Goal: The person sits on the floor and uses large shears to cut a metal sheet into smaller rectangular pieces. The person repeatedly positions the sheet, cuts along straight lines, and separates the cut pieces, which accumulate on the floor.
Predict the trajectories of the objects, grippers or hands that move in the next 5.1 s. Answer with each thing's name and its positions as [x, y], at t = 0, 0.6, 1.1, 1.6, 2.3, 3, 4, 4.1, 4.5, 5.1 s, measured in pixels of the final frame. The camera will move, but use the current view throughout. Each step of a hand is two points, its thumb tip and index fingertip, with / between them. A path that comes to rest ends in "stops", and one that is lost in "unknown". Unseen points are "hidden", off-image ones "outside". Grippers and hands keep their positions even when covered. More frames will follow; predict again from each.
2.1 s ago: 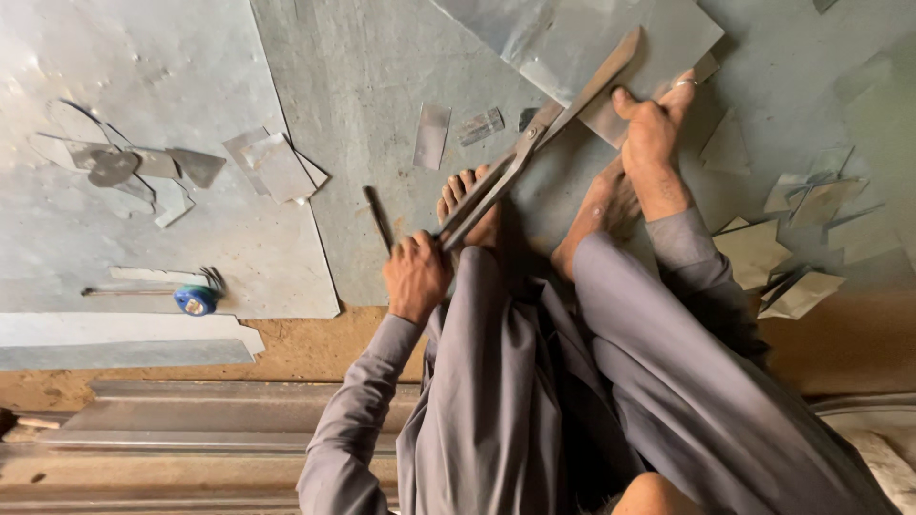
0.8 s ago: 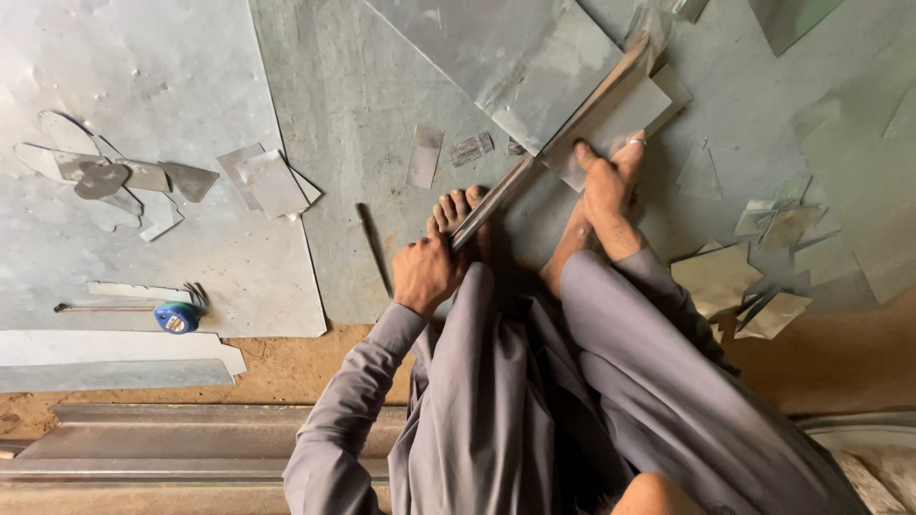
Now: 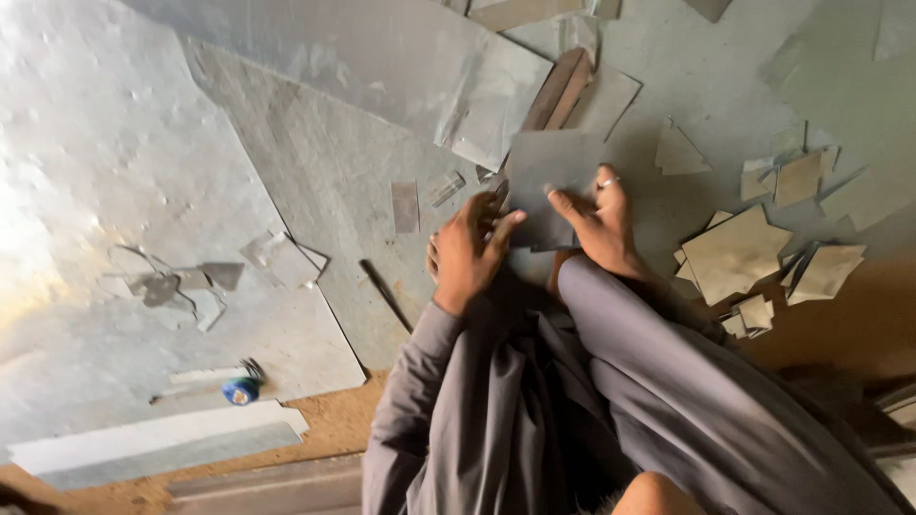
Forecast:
large metal shears: [541, 120] [541, 120] [541, 120] [541, 120] [541, 120] [541, 120] [541, 120] [543, 154] [500, 168] [502, 171]
long sheet metal strip: [358, 60] [358, 60] outside [441, 72] [507, 55] [520, 53] [458, 61] [476, 56] [535, 62] [480, 89]
rectangular metal template: [551, 186] [441, 197] [450, 187] [461, 168] [560, 129] [565, 126] [577, 121] [592, 116] [589, 85] [587, 105]
small rectangular metal piece: [555, 179] [593, 83] hidden hidden hidden hidden hidden hidden hidden hidden
left hand: [516, 220]/[493, 214] [431, 207]/[435, 212] [440, 199]/[440, 210] [449, 189]/[443, 193] [551, 193]/[555, 125] [552, 189]/[561, 123] [520, 222]/[516, 169] [478, 273]/[473, 230] [426, 346]/[424, 334] [453, 316]/[451, 302]
right hand: [555, 194]/[587, 196] [590, 89]/[634, 55] [505, 114]/[558, 52] [579, 122]/[598, 90] [588, 162]/[612, 99] [587, 156]/[606, 96] [552, 150]/[597, 105] [573, 143]/[601, 99] [583, 93]/[621, 49] [562, 127]/[593, 92]

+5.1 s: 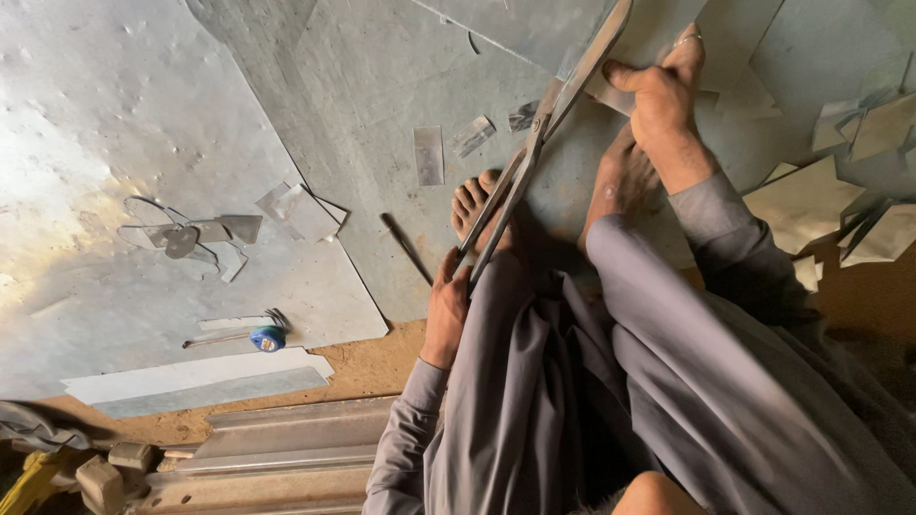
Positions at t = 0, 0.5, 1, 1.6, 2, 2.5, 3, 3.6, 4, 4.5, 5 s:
large metal shears: [538, 129] [539, 129] [538, 129] [538, 129] [538, 127] [536, 125] [523, 134] [516, 146] [514, 152] [519, 150] [527, 149]
long sheet metal strip: [515, 26] [514, 31] [517, 35] [515, 37] [515, 36] [515, 33] [507, 47] [502, 68] [478, 72] [462, 69] outside
rectangular metal template: [647, 40] [645, 45] [648, 43] [644, 46] [645, 46] [646, 40] [662, 42] [658, 61] [629, 80] [626, 88] [633, 91]
left hand: [476, 282]/[475, 267] [474, 284]/[479, 263] [480, 286]/[483, 265] [479, 285]/[480, 262] [479, 278]/[465, 248] [469, 259]/[448, 260] [451, 260]/[428, 259] [458, 260]/[428, 254] [466, 270]/[436, 249] [463, 266]/[428, 235] [472, 261]/[437, 250]
right hand: [613, 68]/[656, 23] [614, 77]/[652, 31] [614, 72]/[652, 29] [611, 77]/[649, 34] [608, 78]/[645, 33] [606, 74]/[655, 23] [614, 91]/[665, 37] [607, 118]/[656, 66] [577, 123]/[620, 95] [576, 122]/[633, 95] [601, 135]/[642, 93]

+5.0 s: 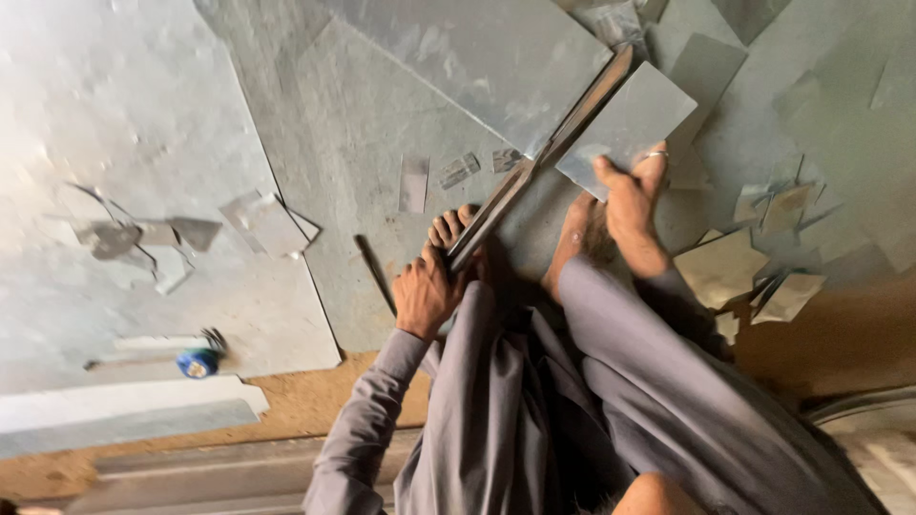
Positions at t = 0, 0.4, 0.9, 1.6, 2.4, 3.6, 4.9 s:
large metal shears: [534, 166] [539, 149] [609, 73] stops
long sheet metal strip: [465, 60] [465, 60] [465, 60] outside [425, 89] [429, 90] [432, 85]
rectangular metal template: [628, 129] [576, 174] [542, 157] [519, 144] [592, 119] stops
small rectangular metal piece: [628, 129] [586, 173] [632, 138] [705, 69] [705, 69] hidden hidden
left hand: [468, 268]/[431, 255] [511, 226]/[479, 208] [532, 147]/[519, 163] [510, 157]/[502, 148] [578, 186]/[587, 113] [581, 178]/[602, 112] [546, 196]/[547, 154]
right hand: [598, 163]/[634, 132] [563, 201]/[597, 184] [632, 156]/[641, 168] [588, 50]/[638, 22] [614, 157]/[640, 98] [618, 148]/[635, 89] [579, 146]/[608, 114]

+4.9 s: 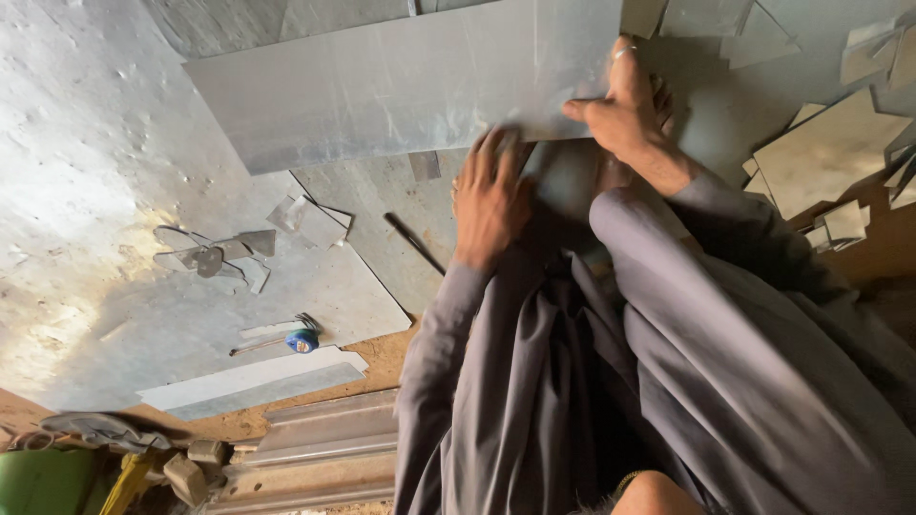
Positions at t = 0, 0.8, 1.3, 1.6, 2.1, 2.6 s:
large metal shears: [524, 154] [512, 143] [528, 126] stops
long sheet metal strip: [415, 86] [510, 13] [492, 41] [487, 43] [490, 45] [494, 46]
rectangular metal template: [577, 64] [625, 6] [626, 29] stops
left hand: [528, 180]/[514, 138] [472, 304]/[466, 278] [479, 292]/[477, 276] [479, 296]/[478, 277] [486, 302]/[483, 292] [474, 311]/[485, 288]
right hand: [569, 106]/[594, 59] [609, 26]/outside [592, 63]/[622, 13] [592, 65]/[625, 17] [592, 68]/[620, 23] [593, 67]/[625, 1]

